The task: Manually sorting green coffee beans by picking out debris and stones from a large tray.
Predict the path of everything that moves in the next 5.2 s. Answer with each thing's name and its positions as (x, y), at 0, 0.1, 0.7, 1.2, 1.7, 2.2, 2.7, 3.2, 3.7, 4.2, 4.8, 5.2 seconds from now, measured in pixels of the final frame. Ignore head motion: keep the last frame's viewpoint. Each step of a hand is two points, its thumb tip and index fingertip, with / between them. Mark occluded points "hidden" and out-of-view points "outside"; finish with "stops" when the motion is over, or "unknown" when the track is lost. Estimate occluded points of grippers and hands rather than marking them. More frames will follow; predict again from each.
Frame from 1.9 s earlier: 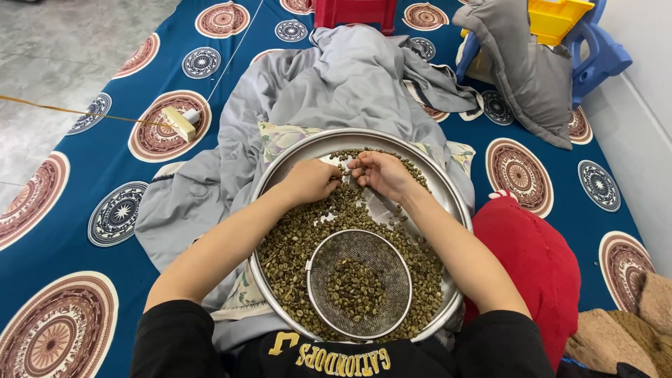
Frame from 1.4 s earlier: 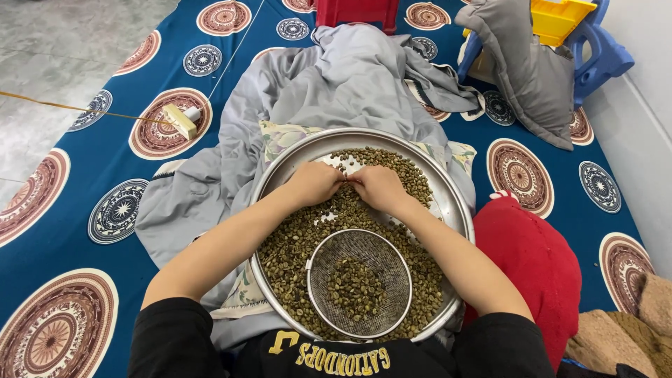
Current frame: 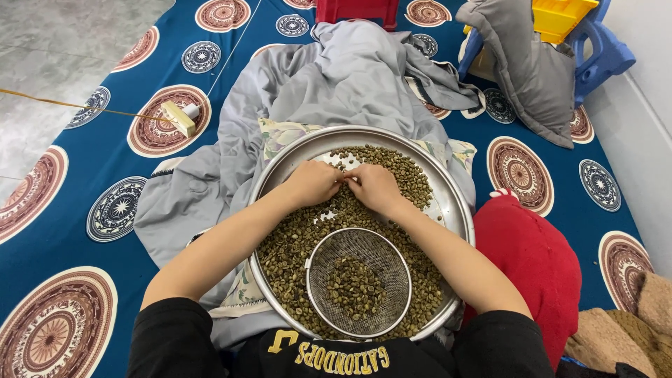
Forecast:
left hand: (335, 185)/(336, 183) (336, 184)/(337, 181) (327, 155)/(325, 163) (330, 163)/(331, 163) (335, 166)/(331, 163) (329, 163)/(327, 172) (320, 173)/(323, 173) (327, 171)/(327, 171) (331, 171)/(331, 170) (328, 151)/(331, 154) (332, 173)/(335, 172) (331, 172)/(332, 165)
right hand: (349, 182)/(344, 178) (349, 182)/(345, 179) (366, 142)/(358, 149) (344, 168)/(345, 166) (347, 164)/(343, 161) (345, 161)/(339, 160) (337, 178)/(334, 174) (342, 174)/(344, 171) (363, 152)/(354, 153) (360, 155)/(356, 155) (348, 181)/(342, 179) (344, 182)/(346, 180)

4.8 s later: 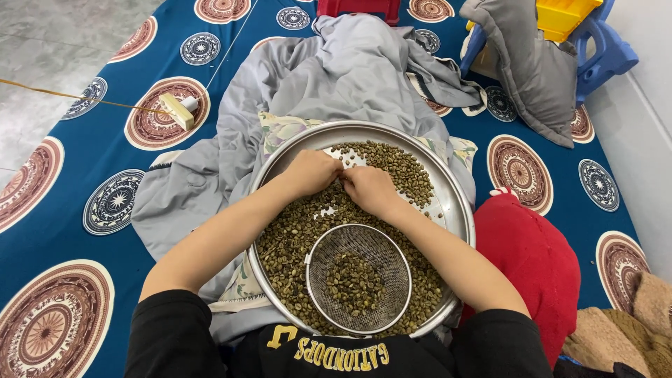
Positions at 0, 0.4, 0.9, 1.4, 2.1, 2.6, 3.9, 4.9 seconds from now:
left hand: (333, 171)/(336, 170) (332, 170)/(333, 164) (320, 148)/(325, 151) (309, 164)/(310, 162) (327, 168)/(325, 167) (325, 155)/(327, 158) (318, 172)/(320, 172) (320, 149)/(326, 156)
right hand: (349, 180)/(343, 178) (346, 180)/(348, 178) (352, 170)/(344, 166) (348, 174)/(349, 174) (348, 175)/(344, 171) (344, 169)/(348, 168) (338, 177)/(333, 171) (377, 140)/(370, 141)

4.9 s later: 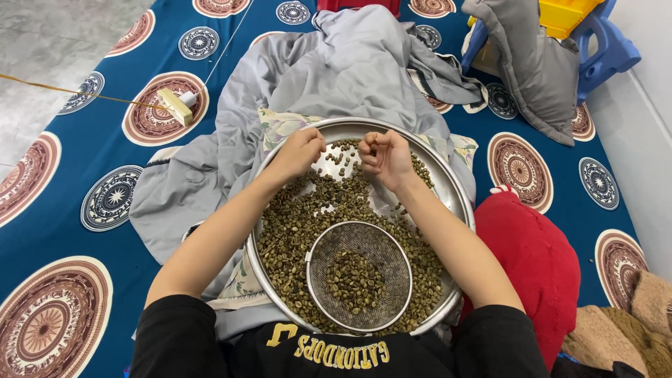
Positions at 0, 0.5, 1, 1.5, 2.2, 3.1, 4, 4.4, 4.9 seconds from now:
green coffee beans: (337, 192) (333, 191) (327, 193) (334, 192) (329, 194) (335, 194) (330, 194) (333, 194) (320, 196)
left hand: (320, 146)/(325, 153) (315, 157)/(319, 155) (316, 170)/(316, 170) (318, 151)/(322, 158) (322, 176)/(322, 176) (317, 143)/(319, 149) (306, 162)/(308, 164) (310, 162)/(306, 165) (309, 156)/(311, 153)
right hand: (378, 137)/(370, 138) (343, 173)/(335, 167) (338, 180)/(331, 173) (358, 154)/(354, 155) (336, 181)/(331, 176) (353, 153)/(349, 157) (343, 169)/(347, 169) (357, 161)/(349, 162) (324, 174)/(318, 167)

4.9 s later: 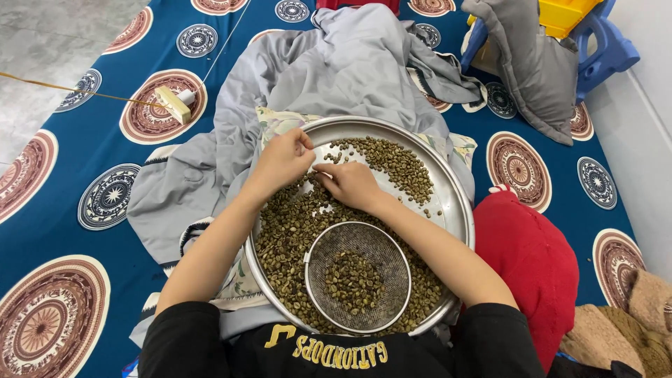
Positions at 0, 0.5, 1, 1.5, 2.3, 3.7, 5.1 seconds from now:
left hand: (307, 155)/(309, 152) (298, 170)/(299, 174) (305, 165)/(302, 167) (303, 143)/(303, 144) (303, 188)/(306, 184) (291, 172)/(290, 172) (288, 171)/(288, 170)
right hand: (323, 174)/(317, 166) (317, 176)/(312, 172) (326, 171)/(327, 169) (317, 183)/(312, 179) (335, 169)/(326, 173) (320, 181)/(311, 179) (325, 183)/(322, 180)

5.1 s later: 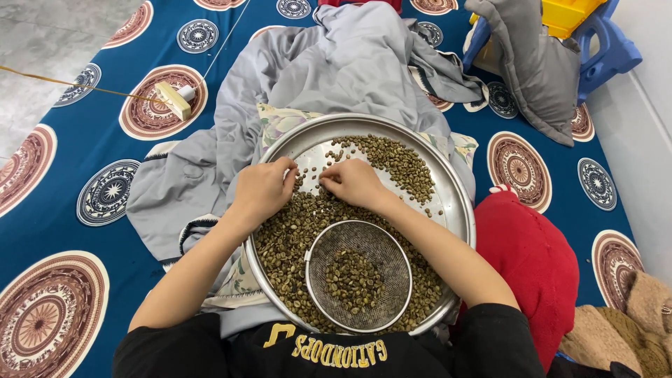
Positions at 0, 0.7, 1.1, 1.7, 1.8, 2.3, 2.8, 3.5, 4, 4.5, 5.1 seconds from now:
green coffee beans: (311, 201) (310, 200) (320, 198) (324, 199) (324, 198) (328, 195) (333, 194) stops
left hand: (289, 168)/(289, 167) (296, 178)/(293, 176) (306, 160)/(303, 154) (288, 165)/(287, 166) (288, 166)/(286, 168) (294, 153)/(296, 161) (313, 165)/(319, 176) (320, 187)/(321, 184) (325, 178)/(327, 174) (318, 142)/(317, 148) (324, 184)/(328, 181)
right hand: (325, 181)/(322, 177) (319, 183)/(315, 177) (324, 168)/(320, 169) (321, 168)/(317, 162) (320, 173)/(316, 170) (323, 153)/(323, 151) (347, 173)/(345, 173) (347, 184)/(344, 181) (343, 180)/(341, 176) (359, 157)/(367, 164) (345, 185)/(338, 181)

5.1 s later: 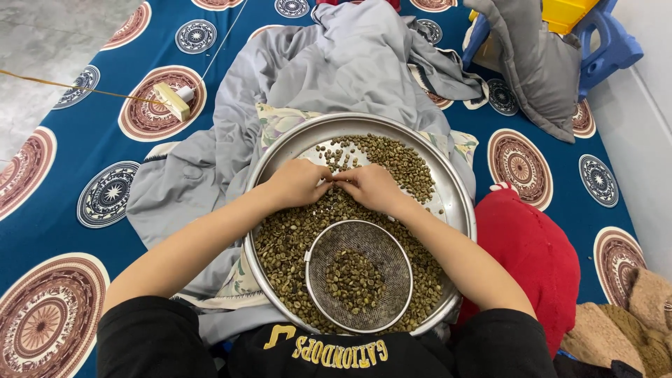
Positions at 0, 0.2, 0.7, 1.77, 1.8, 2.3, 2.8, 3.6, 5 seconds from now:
left hand: (322, 183)/(326, 180) (325, 184)/(326, 180) (327, 182)/(326, 177) (328, 189)/(327, 184) (328, 189)/(327, 184) (328, 186)/(325, 180) (314, 146)/(311, 155) (317, 174)/(315, 167) (323, 173)/(322, 166)
right hand: (343, 184)/(336, 180) (342, 184)/(336, 181) (341, 182)/(335, 176) (344, 191)/(342, 186) (343, 191)/(343, 186) (340, 186)/(343, 184) (372, 143)/(367, 145) (339, 182)/(339, 180) (340, 177)/(340, 173)

